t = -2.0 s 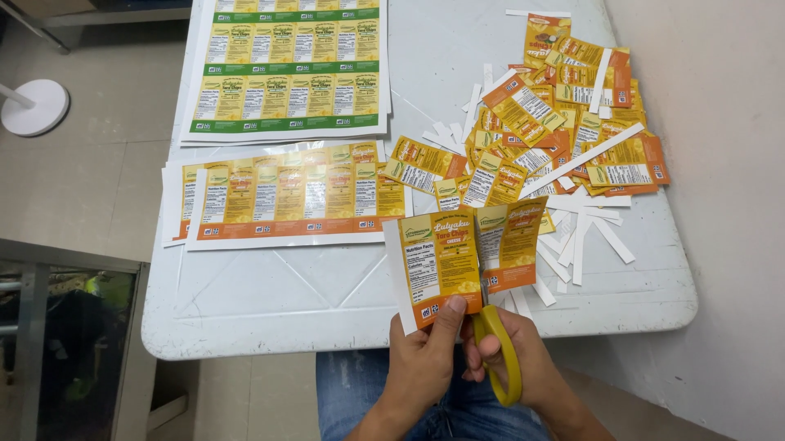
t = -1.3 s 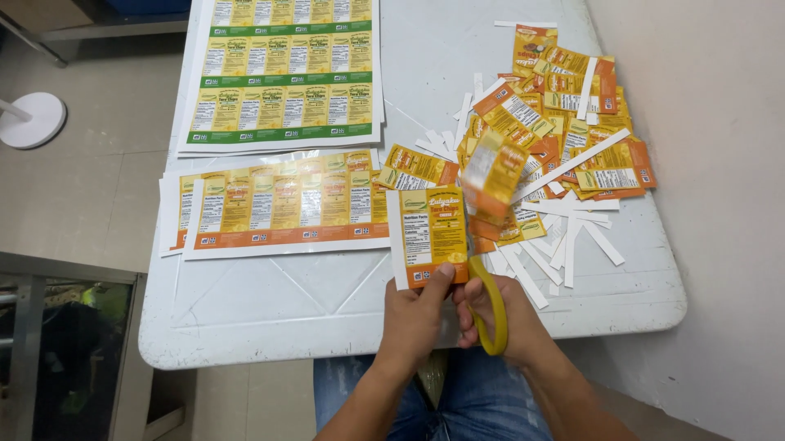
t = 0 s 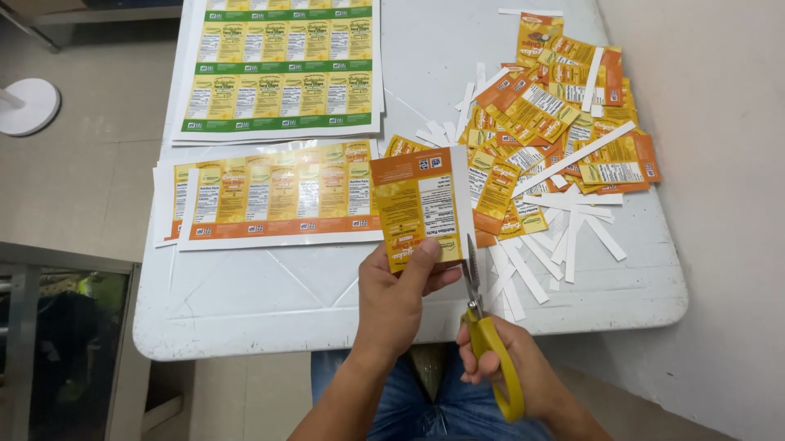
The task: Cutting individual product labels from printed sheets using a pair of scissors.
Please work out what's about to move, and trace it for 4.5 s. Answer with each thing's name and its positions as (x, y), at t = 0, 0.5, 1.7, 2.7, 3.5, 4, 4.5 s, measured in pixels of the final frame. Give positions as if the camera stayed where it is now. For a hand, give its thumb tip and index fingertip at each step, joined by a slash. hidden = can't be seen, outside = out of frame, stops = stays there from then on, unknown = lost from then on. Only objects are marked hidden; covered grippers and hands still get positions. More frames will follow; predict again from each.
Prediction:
orange and yellow product label: (416, 208) (424, 218) (426, 221) (435, 237) (439, 251) (441, 258) (444, 266)
left hand: (432, 242)/(440, 234) (439, 251)/(449, 241) (443, 255)/(453, 243) (453, 271)/(459, 259) (456, 283)/(463, 272) (458, 290)/(465, 285) (461, 299)/(469, 295)
right hand: (492, 363)/(457, 342) (489, 353)/(456, 340) (471, 349)/(461, 346) (473, 341)/(462, 343) (473, 341)/(462, 341) (487, 347)/(465, 341) (488, 347)/(465, 341)

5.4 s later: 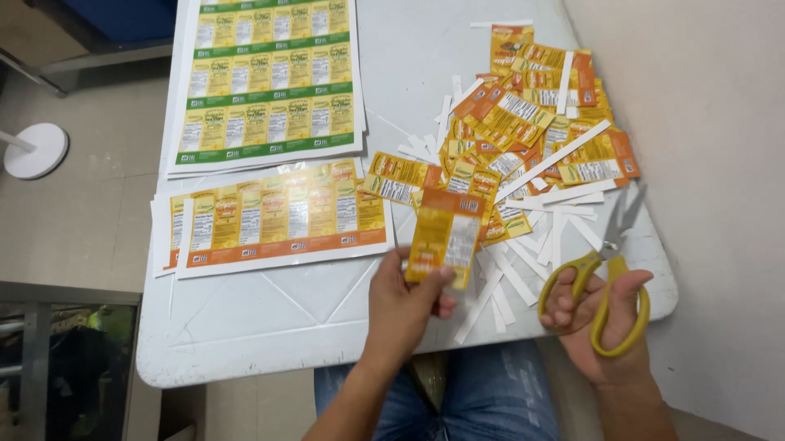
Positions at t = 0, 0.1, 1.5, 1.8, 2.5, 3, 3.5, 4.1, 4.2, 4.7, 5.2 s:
yellow-handled scissors: (606, 260) (614, 254) (600, 277) (522, 230) (480, 251) (537, 182) (497, 330) (500, 314) stops
orange and yellow product label: (445, 238) (454, 209) (527, 124) stops
strip of four orange labels: (285, 217) (285, 217) (216, 227) (268, 246) (424, 340) (434, 324) (322, 218) (326, 248) (325, 248) (324, 253) (322, 258)
left hand: (449, 265)/(433, 257) (454, 238)/(430, 228) (120, 262)/(112, 279) (155, 301)/(150, 280) (383, 338)/(394, 302) (421, 339)/(427, 334) (333, 241)/(311, 218) (345, 266)/(321, 242) (345, 268)/(319, 242) stops
right hand: (640, 275)/(560, 280) (648, 270)/(567, 276) (601, 266)/(579, 263) (493, 283)/(494, 260) (475, 294)/(509, 275) (498, 234)/(513, 203) (519, 375)/(472, 355) (508, 355)/(477, 339) stops

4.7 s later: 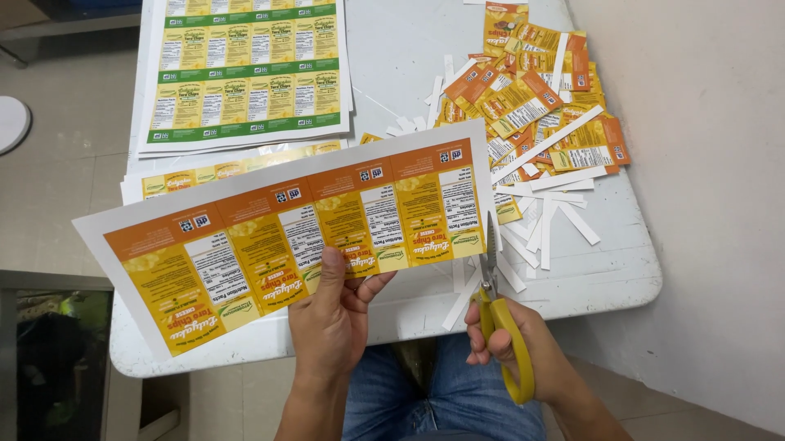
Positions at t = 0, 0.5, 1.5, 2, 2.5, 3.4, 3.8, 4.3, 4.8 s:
strip of four orange labels: (310, 234) (308, 240) (309, 238) (315, 249) (314, 267) (314, 268) (321, 278) (321, 278) (318, 284)
left hand: (333, 252)/(309, 225) (332, 255)/(307, 228) (331, 258)/(306, 230) (353, 273)/(313, 239) (356, 289)/(313, 259) (355, 290)/(310, 260) (360, 301)/(320, 269) (361, 301)/(320, 272) (358, 309)/(319, 275)
right hand: (498, 341)/(464, 322) (497, 339)/(465, 325) (473, 336)/(469, 329) (486, 337)/(468, 331) (493, 334)/(466, 327) (466, 333)/(464, 329) (492, 334)/(463, 325) (468, 333)/(466, 327) (464, 330)/(461, 322)

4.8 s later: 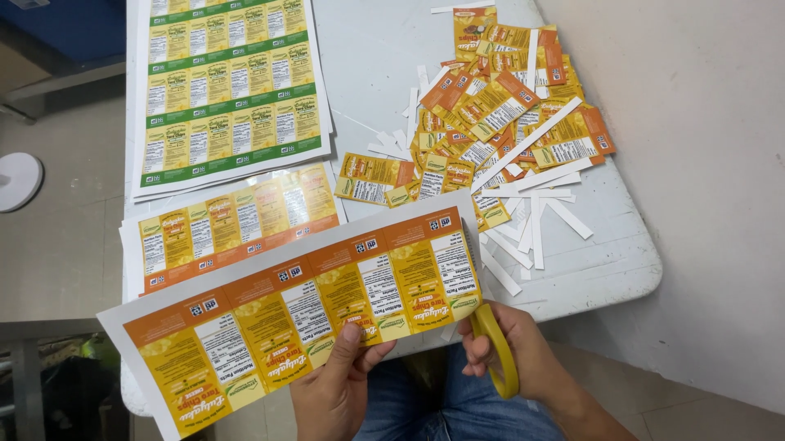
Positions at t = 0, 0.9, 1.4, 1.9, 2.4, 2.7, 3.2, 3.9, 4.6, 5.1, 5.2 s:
yellow-handled scissors: (483, 312) (495, 321) (496, 322) (497, 324) (499, 322) (501, 320) (523, 264) (506, 273) (490, 329) stops
strip of four orange labels: (310, 309) (320, 314) (314, 320) (313, 319) (315, 324) (322, 329) (327, 265) (385, 176) (368, 158) stops
left hand: (351, 330)/(312, 299) (348, 336)/(311, 308) (355, 341)/(313, 313) (355, 341)/(314, 312) (354, 346)/(315, 319) (362, 348)/(319, 319) (347, 302)/(339, 273) (380, 262)/(320, 213) (364, 224)/(349, 188) (367, 230)/(350, 193) (367, 231)/(350, 193)
right hand: (461, 339)/(459, 331) (475, 348)/(453, 315) (468, 338)/(453, 316) (466, 340)/(457, 318) (459, 345)/(452, 307) (463, 333)/(456, 311) (501, 302)/(489, 284) (463, 317)/(469, 303) (505, 377)/(475, 360) (499, 372)/(470, 357) (500, 373)/(469, 357)

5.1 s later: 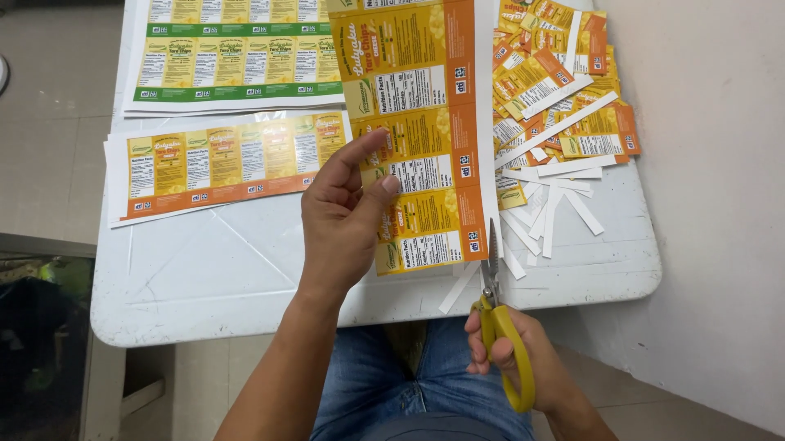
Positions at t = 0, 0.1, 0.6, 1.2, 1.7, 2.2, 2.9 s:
strip of four orange labels: (413, 107) (414, 107) (415, 109) (415, 107) (414, 109) (415, 129) (416, 131)
left hand: (395, 181)/(384, 138) (395, 182)/(384, 138) (396, 184)/(385, 139) (396, 184)/(385, 139) (397, 186)/(386, 144) (403, 205)/(393, 166) (406, 208)/(394, 167)
right hand: (502, 347)/(465, 331) (503, 348)/(465, 330) (500, 348)/(465, 333) (487, 345)/(469, 333) (478, 343)/(469, 335) (490, 343)/(469, 335) (476, 342)/(469, 337)

